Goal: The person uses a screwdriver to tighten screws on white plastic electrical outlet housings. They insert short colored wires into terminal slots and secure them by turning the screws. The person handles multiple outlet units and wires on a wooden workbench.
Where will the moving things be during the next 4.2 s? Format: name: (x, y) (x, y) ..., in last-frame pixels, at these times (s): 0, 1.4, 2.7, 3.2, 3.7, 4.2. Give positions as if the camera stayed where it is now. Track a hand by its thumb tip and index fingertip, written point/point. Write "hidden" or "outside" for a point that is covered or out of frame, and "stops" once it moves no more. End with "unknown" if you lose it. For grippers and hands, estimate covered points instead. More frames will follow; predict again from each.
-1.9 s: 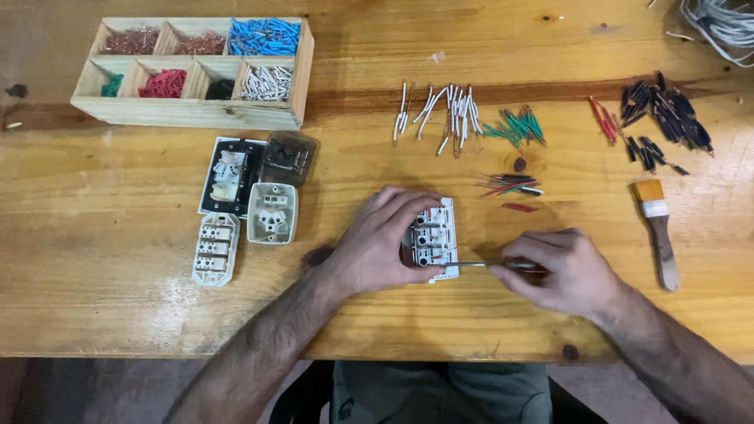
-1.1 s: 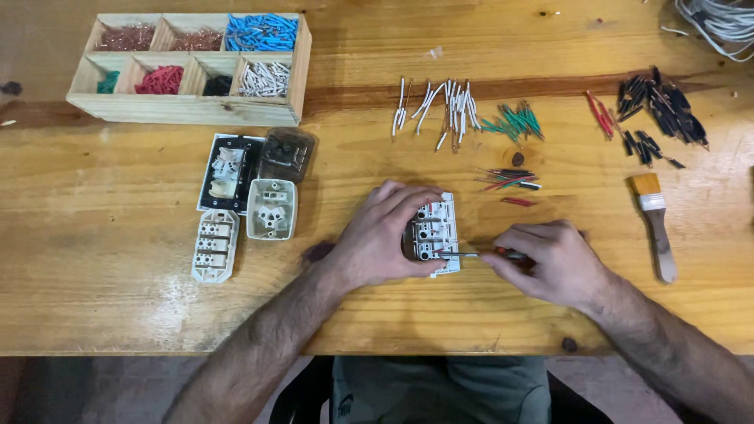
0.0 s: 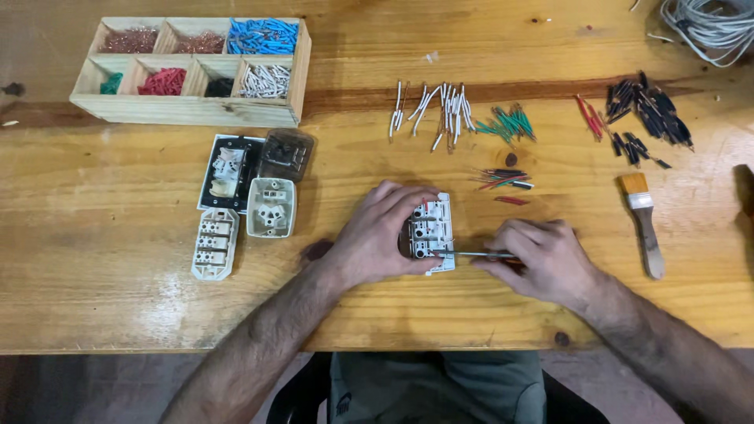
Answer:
orange-handled screwdriver: (488, 253) (492, 256) (503, 224) stops
left hand: (439, 266)/(439, 197) (437, 266)/(438, 196) (440, 267)/(436, 197) (441, 265)/(436, 195) (442, 276)/(430, 193) (440, 253)/(440, 246)
right hand: (480, 260)/(489, 249) (478, 262)/(492, 252) (486, 228)/(499, 214) (434, 262)/(435, 259) (457, 239)/(461, 233) (454, 258)/(457, 256)

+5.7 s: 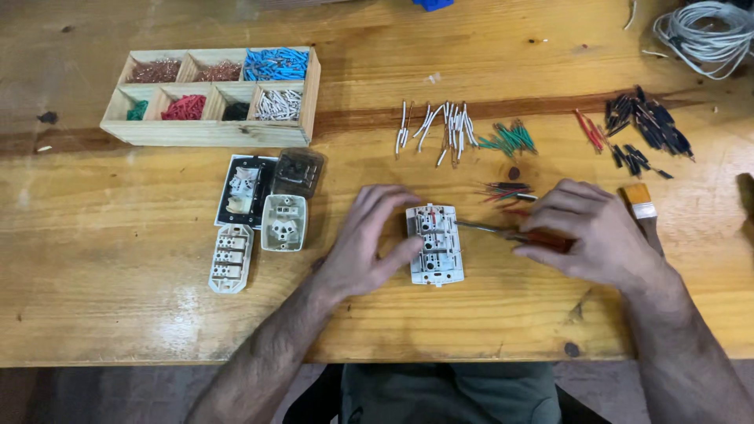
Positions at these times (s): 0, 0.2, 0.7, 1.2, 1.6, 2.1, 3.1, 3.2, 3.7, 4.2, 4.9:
orange-handled screwdriver: (512, 234) (510, 235) (512, 246) (534, 227) (523, 231) (548, 222) (499, 242) stops
short white wire: hidden hidden (469, 241) (470, 237) (459, 246) (489, 223) hidden hidden hidden hidden hidden
left hand: (417, 234)/(418, 201) (440, 294)/(433, 203) (444, 282)/(436, 209) (454, 282)/(440, 204) (452, 253)/(448, 248) (444, 243)/(442, 239) (439, 280)/(432, 211) stops
right hand: (516, 247)/(523, 230) (512, 249)/(525, 231) (474, 266)/(474, 234) (479, 237)/(478, 231) (468, 244)/(471, 237) (496, 228)/(499, 225) (508, 243)/(501, 239) (509, 252)/(505, 240) (509, 254)/(508, 239) (493, 254)/(499, 241) (490, 249)/(500, 243)

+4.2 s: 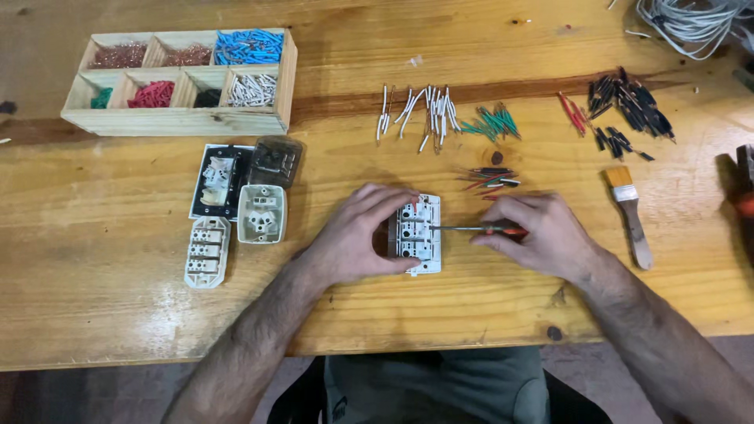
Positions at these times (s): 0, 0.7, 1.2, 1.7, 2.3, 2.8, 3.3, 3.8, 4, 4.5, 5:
orange-handled screwdriver: (484, 227) (486, 230) (485, 229) (484, 228) (483, 216) (467, 212) stops
left hand: (420, 266)/(418, 197) (419, 268)/(418, 198) (419, 268)/(417, 197) (419, 267)/(416, 197) (414, 262)/(409, 193) (418, 262)/(409, 192) (416, 263)/(412, 193) (428, 245)/(424, 235) (424, 237)/(421, 231) (423, 227)/(422, 222) (427, 232)/(425, 228)
right hand: (477, 240)/(483, 227) (473, 235)/(483, 229) (473, 229)/(489, 226) (476, 230)/(483, 227) (473, 222)/(485, 210) (434, 228)/(423, 230) (432, 225)/(428, 234) (430, 237)/(429, 232) (430, 241)/(430, 238) (436, 227)/(439, 222) (450, 235)/(450, 236)

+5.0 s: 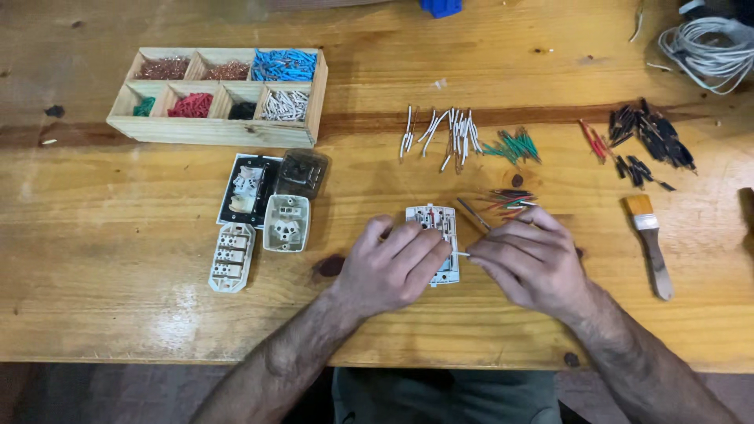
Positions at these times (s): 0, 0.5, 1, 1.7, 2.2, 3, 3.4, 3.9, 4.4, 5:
orange-handled screwdriver: (490, 230) (490, 230) (490, 230) (490, 230) (518, 223) (486, 250) (485, 253) (487, 248) (487, 250) (498, 239)
short white wire: (462, 253) (461, 260) (509, 200) (494, 220) stops
left hand: (450, 249)/(448, 245) (448, 257)/(450, 255) (436, 243)/(432, 231) (426, 236)/(421, 225) (437, 288)/(431, 211) (432, 278)/(427, 212) (435, 280)/(429, 213) (436, 281)/(431, 213) (437, 281)/(432, 212) (436, 258)/(434, 233)
right hand: (474, 253)/(473, 254) (471, 260)/(470, 261) (513, 214)/(516, 211) (511, 218)/(523, 217) (514, 232)/(524, 218) (497, 257)/(491, 249) (482, 266)/(490, 252) (484, 250)/(488, 248) (481, 254)/(484, 248) (491, 243)/(505, 230)

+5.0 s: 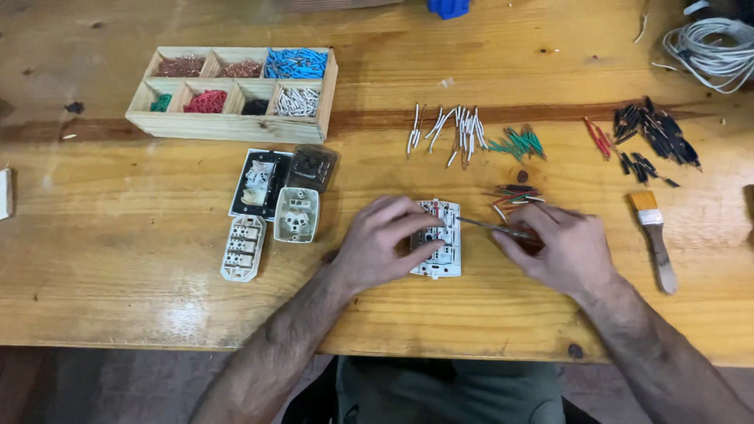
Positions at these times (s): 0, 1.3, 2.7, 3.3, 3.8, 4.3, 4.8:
orange-handled screwdriver: (504, 231) (512, 237) (522, 238) (509, 248) (512, 248) (508, 246) (506, 244)
white triple outlet housing: (436, 239) (440, 238) (439, 240) (445, 256) stops
short red wire: (443, 223) (476, 247) hidden hidden hidden hidden hidden
left hand: (443, 248)/(442, 224) (466, 251)/(476, 242) (446, 278)/(440, 205) (446, 294)/(451, 226) (451, 296)/(453, 224) stops
right hand: (497, 236)/(511, 223) (481, 247)/(481, 247) (521, 245)/(523, 236) (517, 257)/(519, 253) (502, 253)/(517, 254) (496, 254)/(508, 249) (494, 252)/(511, 243)

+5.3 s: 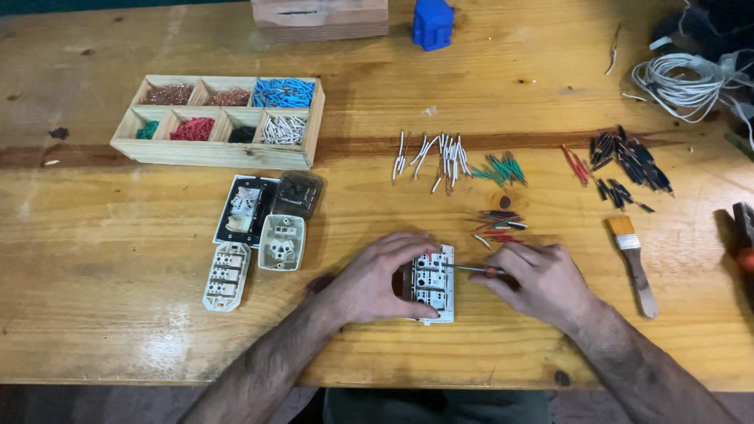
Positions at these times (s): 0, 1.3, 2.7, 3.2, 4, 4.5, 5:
short red wire: (430, 256) (432, 260) (425, 251) (433, 245) (439, 245) (445, 241) (489, 218)
left hand: (435, 322)/(437, 250) (435, 265)/(438, 258) (426, 245)/(431, 238) (427, 248)/(431, 222) (433, 245)/(432, 240) (430, 240)/(436, 242) (423, 290)/(420, 250)
right hand: (480, 279)/(492, 272) (490, 268)/(503, 255) (443, 299)/(461, 257) (443, 243)/(447, 241) (453, 245)/(453, 245) (452, 243)/(454, 243) (495, 224)/(498, 218)

